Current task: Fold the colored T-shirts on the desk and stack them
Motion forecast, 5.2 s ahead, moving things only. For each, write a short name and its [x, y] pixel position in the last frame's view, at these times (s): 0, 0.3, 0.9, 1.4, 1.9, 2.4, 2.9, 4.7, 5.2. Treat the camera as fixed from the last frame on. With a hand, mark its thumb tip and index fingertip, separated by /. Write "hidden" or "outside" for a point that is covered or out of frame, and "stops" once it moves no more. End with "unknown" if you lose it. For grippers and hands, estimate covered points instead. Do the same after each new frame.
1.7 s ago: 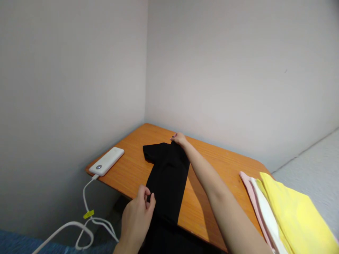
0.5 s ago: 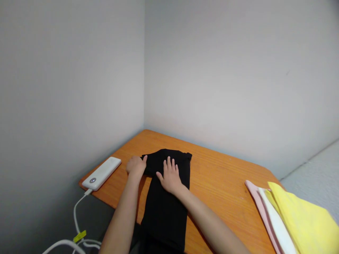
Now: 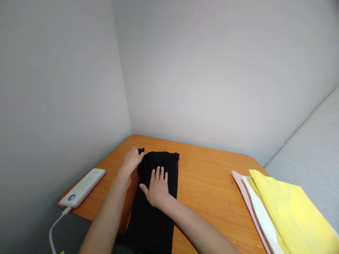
plain black T-shirt: [155, 205] [155, 200] [164, 196] [169, 208] [175, 224] [178, 214] [183, 221] hidden [131, 115]
pink T-shirt: [250, 208] [250, 208] [250, 208] [250, 208] [250, 208] [250, 208] [250, 208] hidden [156, 88]
stack of folded T-shirts (yellow and white): [289, 215] [289, 215] [289, 215] [289, 215] [289, 215] [289, 215] [289, 215] hidden [141, 84]
left hand: [143, 152]/[139, 152] [160, 165]/[160, 161] [165, 175]/[162, 163] [156, 242]/[161, 201] [141, 248]/[167, 234] [159, 201]/[158, 207] [178, 195]/[172, 192] [180, 207]/[185, 198] [127, 191]/[127, 182]
right hand: [141, 185]/[153, 170] [158, 179]/[160, 182] [177, 153]/[178, 150] [183, 229]/[176, 201] outside/[193, 244] [202, 214]/[205, 228] [218, 224]/[217, 222] unknown

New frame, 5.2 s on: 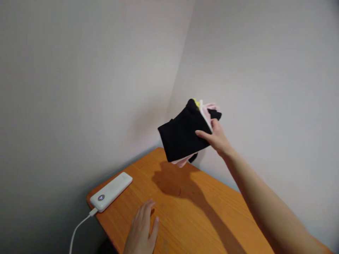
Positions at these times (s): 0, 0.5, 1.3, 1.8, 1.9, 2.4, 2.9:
plain black T-shirt: [183, 134] [148, 159] stops
black T-shirt with white logo: [214, 114] [165, 142] [195, 174] outside outside outside outside
pink T-shirt: [208, 113] [163, 139] stops
stack of folded T-shirts (yellow and white): [199, 107] [154, 147] stops
left hand: [155, 218]/[155, 205] [158, 227]/[155, 211] [156, 224]/[155, 211] [181, 230]/[178, 214] [203, 241]/[209, 228] outside outside
right hand: [196, 134]/[202, 125] [180, 154]/[180, 153] [215, 175]/[213, 175] outside outside outside outside

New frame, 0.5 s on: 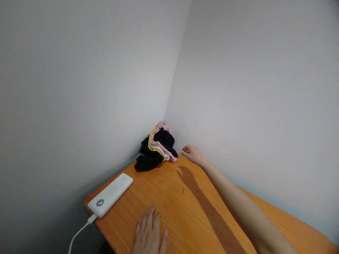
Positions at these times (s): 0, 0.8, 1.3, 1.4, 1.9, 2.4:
black T-shirt with white logo: [166, 140] [200, 173] outside outside outside outside
left hand: [162, 230]/[159, 214] [160, 228]/[159, 213] [187, 233]/[183, 216] [211, 244]/[217, 230] outside outside
right hand: [182, 152]/[182, 151] [221, 173]/[218, 173] outside outside outside outside

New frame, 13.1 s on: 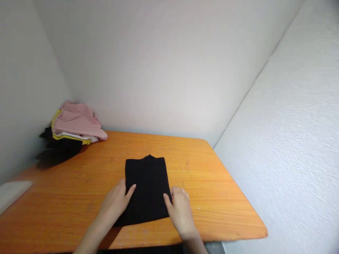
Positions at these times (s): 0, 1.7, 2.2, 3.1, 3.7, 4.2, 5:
black T-shirt with white logo: [147, 190] hidden hidden [231, 195] stops
pink T-shirt: [79, 121] [79, 121] [68, 121] [160, 170] [145, 174] [141, 193] [139, 210]
left hand: [135, 185]/[130, 186] [78, 205]/[76, 190] [80, 207]/[79, 191] [76, 205]/[75, 191] [88, 206]/[100, 192] [105, 220]/[115, 221] [112, 193]/[114, 200]

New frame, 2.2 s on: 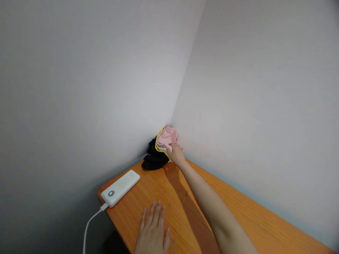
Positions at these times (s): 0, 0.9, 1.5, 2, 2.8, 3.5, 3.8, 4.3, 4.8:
pink T-shirt: [168, 138] outside outside outside outside outside outside outside outside
left hand: [164, 229]/[165, 209] [168, 228]/[165, 208] outside/[212, 244] outside outside [234, 232]/[241, 222] [256, 181]/[253, 169] [236, 178]/[206, 159] [229, 145]/[216, 137]
right hand: [168, 148]/[169, 146] outside/[323, 253] outside outside outside unknown

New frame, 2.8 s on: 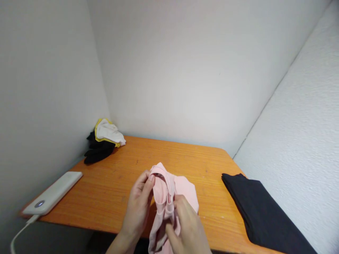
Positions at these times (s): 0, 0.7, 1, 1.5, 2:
pink T-shirt: [171, 201] [181, 201] [189, 202] [187, 205] [182, 184]
left hand: [155, 180]/[155, 186] [118, 168]/[126, 160] [105, 131]/[118, 124] [72, 134]/[76, 130] [120, 113]/[116, 110]
right hand: [167, 223]/[167, 204] [254, 180]/[248, 181] [322, 144]/[315, 152] unknown

